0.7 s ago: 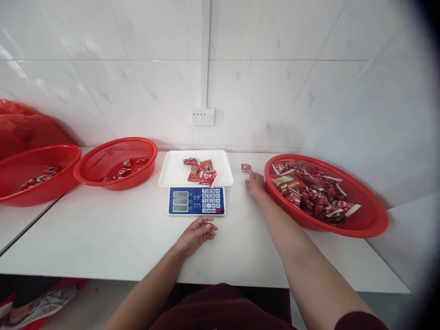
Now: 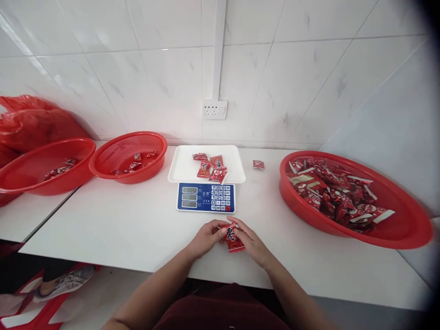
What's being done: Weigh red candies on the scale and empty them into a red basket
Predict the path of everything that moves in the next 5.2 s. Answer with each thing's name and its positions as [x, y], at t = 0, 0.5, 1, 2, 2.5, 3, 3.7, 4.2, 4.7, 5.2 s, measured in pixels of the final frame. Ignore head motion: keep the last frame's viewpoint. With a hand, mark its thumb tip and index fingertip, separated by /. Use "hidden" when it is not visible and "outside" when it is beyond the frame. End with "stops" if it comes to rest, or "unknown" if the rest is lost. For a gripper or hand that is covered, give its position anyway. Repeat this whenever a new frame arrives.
orange-red candy packet: [204, 170] [204, 170] [204, 170] [204, 170] [204, 170] [204, 170] [204, 170] [204, 170] [200, 168] [195, 166]
red and white candy packet: [218, 174] [218, 174] [218, 174] [218, 174] [218, 174] [218, 174] [218, 174] [218, 174] [215, 168] [211, 167]
red candy packet with black lettering: [233, 237] [221, 240] [223, 231] [184, 177] [184, 180] [222, 235] stops
left hand: [226, 228]/[229, 225] [218, 233]/[214, 235] [216, 220]/[211, 226] [178, 177]/[177, 181] [178, 176]/[176, 182] [221, 230]/[219, 232] [222, 229]/[221, 222] [216, 183]/[214, 172] [220, 175]/[216, 159] [222, 168]/[221, 159]
right hand: [236, 227]/[228, 217] [219, 238]/[212, 230] [224, 226]/[220, 228] [219, 238]/[215, 231] [220, 238]/[215, 234] [223, 237]/[218, 225] [222, 235]/[220, 237] stops

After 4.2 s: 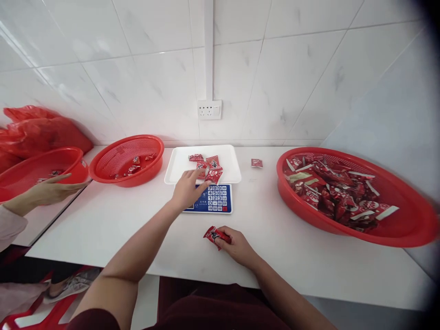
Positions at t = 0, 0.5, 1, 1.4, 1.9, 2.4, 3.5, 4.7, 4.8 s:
orange-red candy packet: [201, 169] [196, 168] [191, 168] stops
red and white candy packet: [214, 174] [210, 170] [206, 168] [203, 167] [199, 165] stops
red candy packet with black lettering: [216, 237] [216, 237] [216, 236] [216, 236] [237, 230] [234, 234] stops
left hand: [210, 184]/[208, 173] [215, 176]/[211, 160] [217, 168]/[217, 159] [221, 167]/[220, 158] [233, 232]/[236, 222] [234, 231]/[236, 228] [233, 232]/[236, 229] [231, 235]/[235, 231] [231, 235]/[235, 231]
right hand: [216, 239]/[214, 237] [216, 239]/[214, 236] [217, 240]/[214, 238] [217, 240]/[214, 237] [241, 237]/[236, 225] [345, 203]/[344, 192] [360, 187]/[363, 175] [232, 172]/[233, 156] [233, 186]/[230, 173]

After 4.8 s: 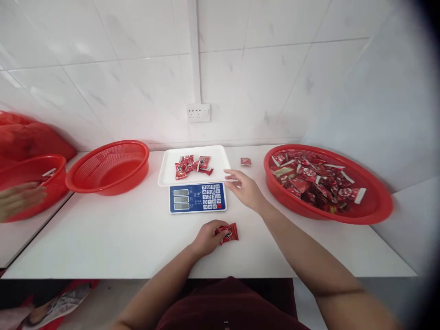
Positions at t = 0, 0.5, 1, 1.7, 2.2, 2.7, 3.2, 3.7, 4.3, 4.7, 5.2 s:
red candy packet: [186, 160] [186, 160] [186, 160] [186, 160] [181, 158] [174, 156] [167, 153] [112, 149] [130, 164] stops
orange-red candy packet: [181, 171] [181, 171] [181, 171] [181, 171] [175, 169] [169, 167] [162, 164] [137, 172] [102, 182] stops
red and white candy packet: [192, 167] [192, 167] [192, 167] [192, 167] [192, 166] [192, 165] [173, 157] [170, 157] [181, 158] [188, 159] [161, 153]
red candy packet with black lettering: [228, 233] [226, 233] [228, 230] [218, 231] stops
slim red candy packet: [206, 171] [206, 171] [206, 171] [206, 171] [206, 171] [206, 171] [206, 171] [206, 171] [206, 171] [209, 168] [171, 156]
left hand: [226, 231]/[230, 227] [225, 231]/[230, 226] [224, 228]/[227, 226] [197, 181]/[195, 172] [199, 171]/[196, 157] [195, 168]/[195, 161] [170, 151]/[167, 151] [122, 145]/[110, 146] [196, 153]/[189, 152] [215, 168]/[210, 158] [202, 162]/[202, 157]
right hand: [225, 183]/[222, 171] [228, 230]/[224, 221] [226, 224]/[224, 213] [220, 228]/[219, 232] stops

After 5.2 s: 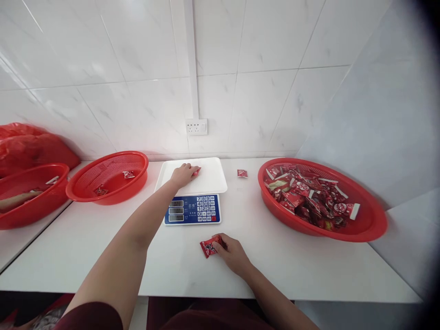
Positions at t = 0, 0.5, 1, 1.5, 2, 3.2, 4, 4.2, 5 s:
red candy packet with dark print: [196, 171] [132, 153] hidden hidden hidden hidden hidden hidden hidden
red and white candy packet: [159, 164] [129, 157] hidden hidden hidden hidden hidden hidden hidden
red candy packet with black lettering: [211, 246] [211, 246] [216, 241] [223, 240] stops
slim red candy packet: [168, 168] [131, 156] hidden hidden hidden hidden hidden hidden hidden
dark red candy packet: hidden hidden hidden hidden hidden [266, 175] [315, 172] [253, 200] [252, 215]
dark red candy packet with round logo: hidden hidden hidden hidden hidden [258, 196] [314, 174] [252, 201] [233, 218]
red and white candy packet: hidden hidden hidden hidden hidden [264, 180] [313, 170] [250, 198] [242, 208]
red candy packet with white ends: hidden hidden hidden hidden hidden [261, 182] [311, 169] [248, 196] [224, 199]
left hand: [198, 174]/[199, 169] [140, 157]/[134, 148] [210, 228]/[211, 218] [223, 235]/[226, 234] [224, 237]/[227, 236] stops
right hand: [215, 242]/[212, 243] [214, 242]/[211, 243] [220, 234]/[217, 237] [282, 198]/[282, 185] [300, 213]/[304, 191] [263, 185]/[265, 167] [298, 176]/[304, 162] [251, 205]/[248, 190] [250, 222]/[250, 208]

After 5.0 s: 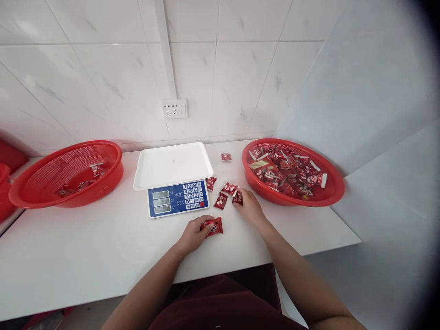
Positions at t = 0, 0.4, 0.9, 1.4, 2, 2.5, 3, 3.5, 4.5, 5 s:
red candy packet with black lettering: [213, 226] [214, 227] [213, 228] [187, 195] [157, 168] stops
dark red candy packet: [238, 196] [246, 197] [183, 168] stops
dark red candy packet with round logo: [221, 201] [221, 201] [221, 201] [221, 201] [221, 201] [220, 209] [228, 215] [212, 229] [211, 236] [211, 236]
left hand: [212, 224]/[215, 219] [212, 224]/[215, 220] [212, 225]/[216, 221] [184, 196]/[184, 193] [212, 226]/[217, 221] [208, 238]/[213, 234] [216, 237]/[217, 222] [212, 228]/[211, 233] [212, 237]/[214, 235] [213, 236]/[213, 235]
right hand: [236, 203]/[236, 190] [250, 201]/[244, 197] [212, 176]/[211, 173] [222, 214]/[220, 213] [223, 211]/[220, 204] [218, 210]/[218, 206] [224, 216]/[222, 216] [223, 208]/[219, 203] [224, 185]/[218, 179] [216, 194]/[213, 187]

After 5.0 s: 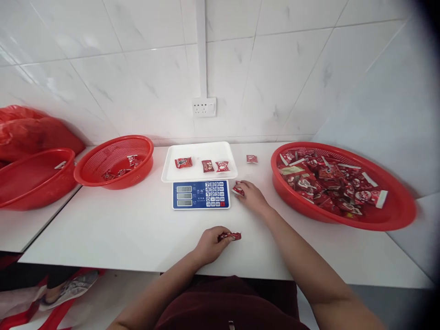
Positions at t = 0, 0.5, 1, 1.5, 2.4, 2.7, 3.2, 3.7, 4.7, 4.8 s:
dark red candy packet with round logo: [230, 237] [231, 237] [231, 234] [221, 230] [215, 226] [222, 232] [221, 234] [223, 232] [228, 235] [229, 233]
red candy packet with white ends: [239, 190] [256, 198] [258, 200] [257, 201] [257, 199] [255, 183] [196, 173] stops
left hand: [232, 237]/[232, 236] [233, 238]/[234, 237] [228, 233]/[231, 230] [221, 228]/[225, 228] [215, 218]/[221, 227] [226, 229]/[228, 232] [226, 230]/[229, 231] [228, 232]/[226, 226] [232, 232]/[231, 233] [230, 230]/[231, 233]
right hand: [239, 195]/[235, 188] [256, 201]/[255, 195] [256, 199]/[254, 200] [255, 199]/[253, 199] [256, 199]/[253, 198] [257, 187]/[254, 185] [216, 176]/[212, 163] [238, 214]/[236, 215] [231, 226]/[239, 239] [232, 225]/[241, 237]

